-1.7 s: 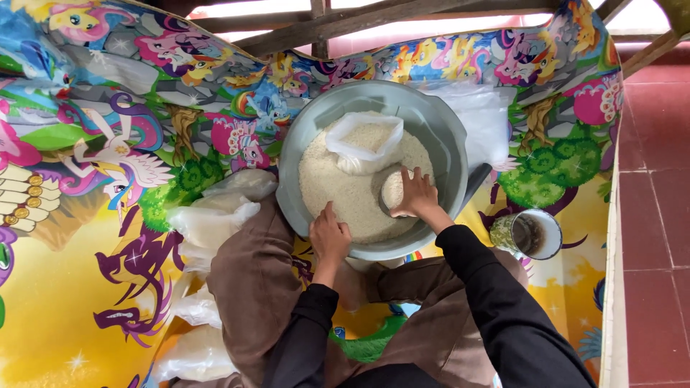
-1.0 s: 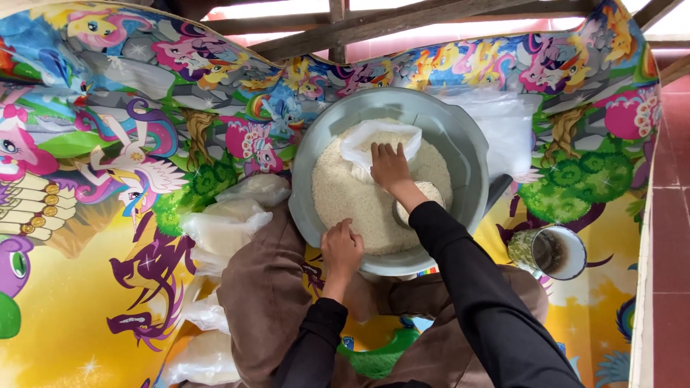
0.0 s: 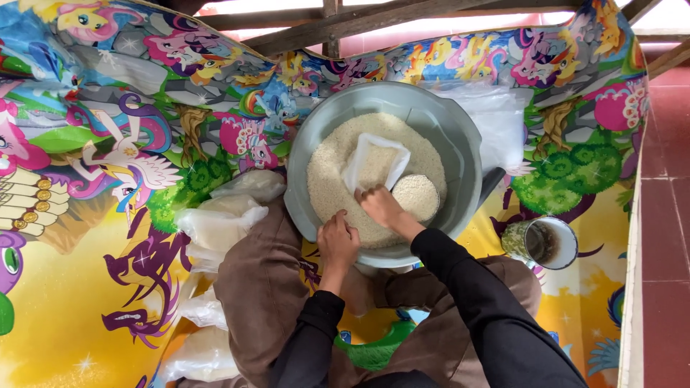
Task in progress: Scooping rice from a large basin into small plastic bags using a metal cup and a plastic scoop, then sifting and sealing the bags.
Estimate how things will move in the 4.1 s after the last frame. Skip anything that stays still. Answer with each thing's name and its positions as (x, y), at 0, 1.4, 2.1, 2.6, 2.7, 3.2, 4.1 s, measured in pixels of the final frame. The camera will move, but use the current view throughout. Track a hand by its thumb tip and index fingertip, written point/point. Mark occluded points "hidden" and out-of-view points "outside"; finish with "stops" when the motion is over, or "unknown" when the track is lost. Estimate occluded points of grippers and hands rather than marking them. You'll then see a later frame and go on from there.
open clear plastic bag of rice: (376, 166) (362, 189) (358, 197) (364, 199) (364, 199) (363, 199) (343, 198)
dark metal cup: (414, 198) (414, 198) (413, 200) (414, 197) (415, 197) (421, 195) (391, 197)
left hand: (347, 227)/(346, 213) (334, 200)/(339, 185) (330, 214)/(327, 183) (341, 217)/(340, 183) (342, 218)/(339, 184) (342, 203)/(342, 183) (385, 206)/(367, 180)
right hand: (363, 200)/(361, 199) (389, 212)/(384, 211) (408, 223)/(432, 171) (393, 217)/(430, 174) (392, 217)/(431, 175) (399, 218)/(442, 175) (389, 238)/(408, 160)

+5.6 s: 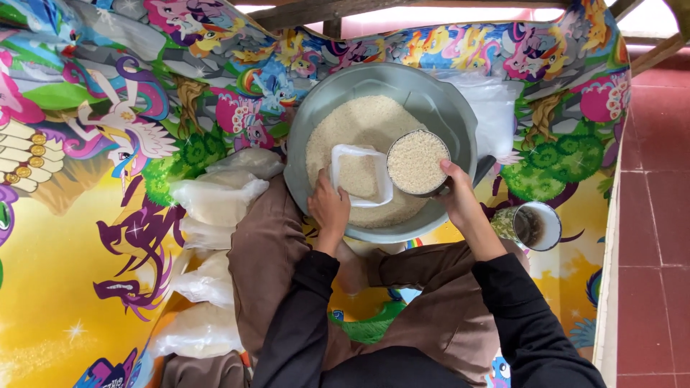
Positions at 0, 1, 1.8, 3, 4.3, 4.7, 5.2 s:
dark metal cup: (420, 165) (407, 156) (408, 150) (408, 142) (410, 142) (409, 136) (408, 130)
left hand: (338, 188)/(323, 169) (334, 179)/(334, 185) stops
right hand: (440, 154)/(436, 156) (406, 145)/(435, 142) (400, 141)/(436, 134) (403, 136)/(445, 122) (402, 143)/(446, 120) (399, 140)/(444, 115) (397, 132)/(442, 108)

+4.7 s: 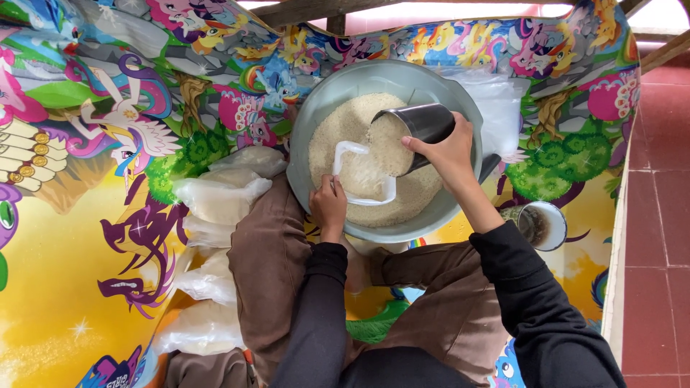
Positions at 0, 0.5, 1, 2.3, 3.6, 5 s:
dark metal cup: (411, 137) (410, 131) (420, 130) (414, 125) (421, 130) (425, 132)
left hand: (335, 178)/(335, 183) (335, 177)/(335, 183) (334, 177)/(335, 183) (336, 178)/(335, 182) (337, 149)/(335, 144) (344, 189)/(335, 187)
right hand: (400, 142)/(448, 115) (399, 133)/(445, 108) (410, 132)/(458, 106) (399, 134)/(452, 98) (402, 144)/(458, 108) (400, 143)/(465, 109)

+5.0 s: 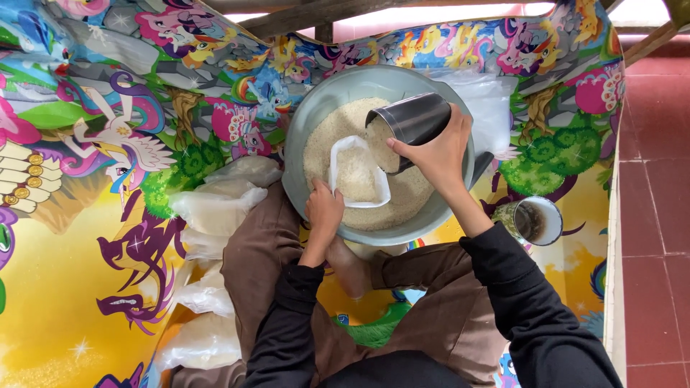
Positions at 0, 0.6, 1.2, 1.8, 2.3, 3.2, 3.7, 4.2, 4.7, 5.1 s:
dark metal cup: (409, 129) (404, 128) (408, 119) (412, 112) (417, 109) (413, 101) (416, 96) (419, 91) (419, 85) (419, 85)
left hand: (335, 190)/(327, 189) (339, 197)/(342, 212) stops
right hand: (385, 141)/(446, 105) (381, 145)/(441, 104) (386, 139)/(448, 93) (390, 133)/(455, 81) (395, 126)/(460, 76) (391, 120)/(462, 67) (394, 115)/(468, 58) (395, 111)/(469, 56) (393, 109)/(473, 50) (393, 112)/(474, 50)

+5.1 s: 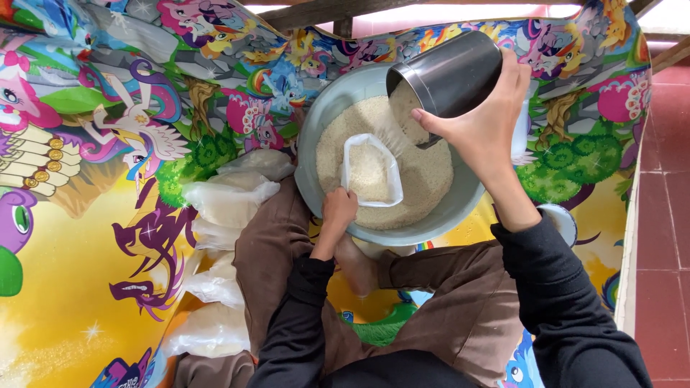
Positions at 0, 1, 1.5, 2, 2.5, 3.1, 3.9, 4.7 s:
dark metal cup: (444, 84) (447, 94) (450, 108) (442, 102) (435, 89) (439, 115) (427, 92) (431, 111)
right hand: (415, 110)/(504, 50) (418, 124)/(501, 60) (422, 138)/(504, 77) (412, 131)/(492, 73) (405, 117)/(488, 59) (413, 148)/(488, 88) (398, 126)/(479, 62) (403, 149)/(480, 81)

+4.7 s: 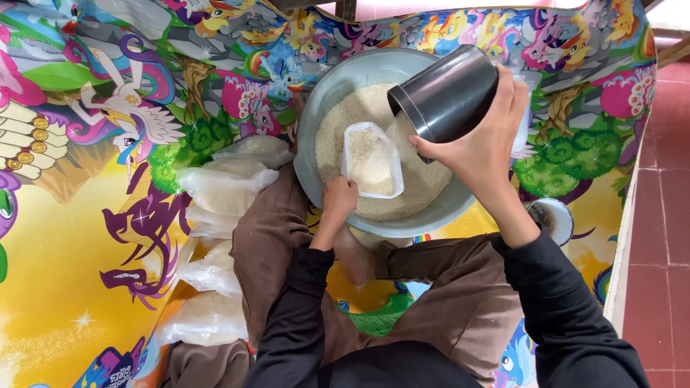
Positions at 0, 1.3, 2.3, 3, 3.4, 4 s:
dark metal cup: (443, 98) (431, 83) (420, 80) (414, 113) (407, 121) (437, 138)
right hand: (412, 137)/(498, 68) (398, 123)/(483, 52) (385, 115)/(466, 50) (387, 154)/(456, 84) (386, 158)/(444, 96) (451, 120)/(462, 143)

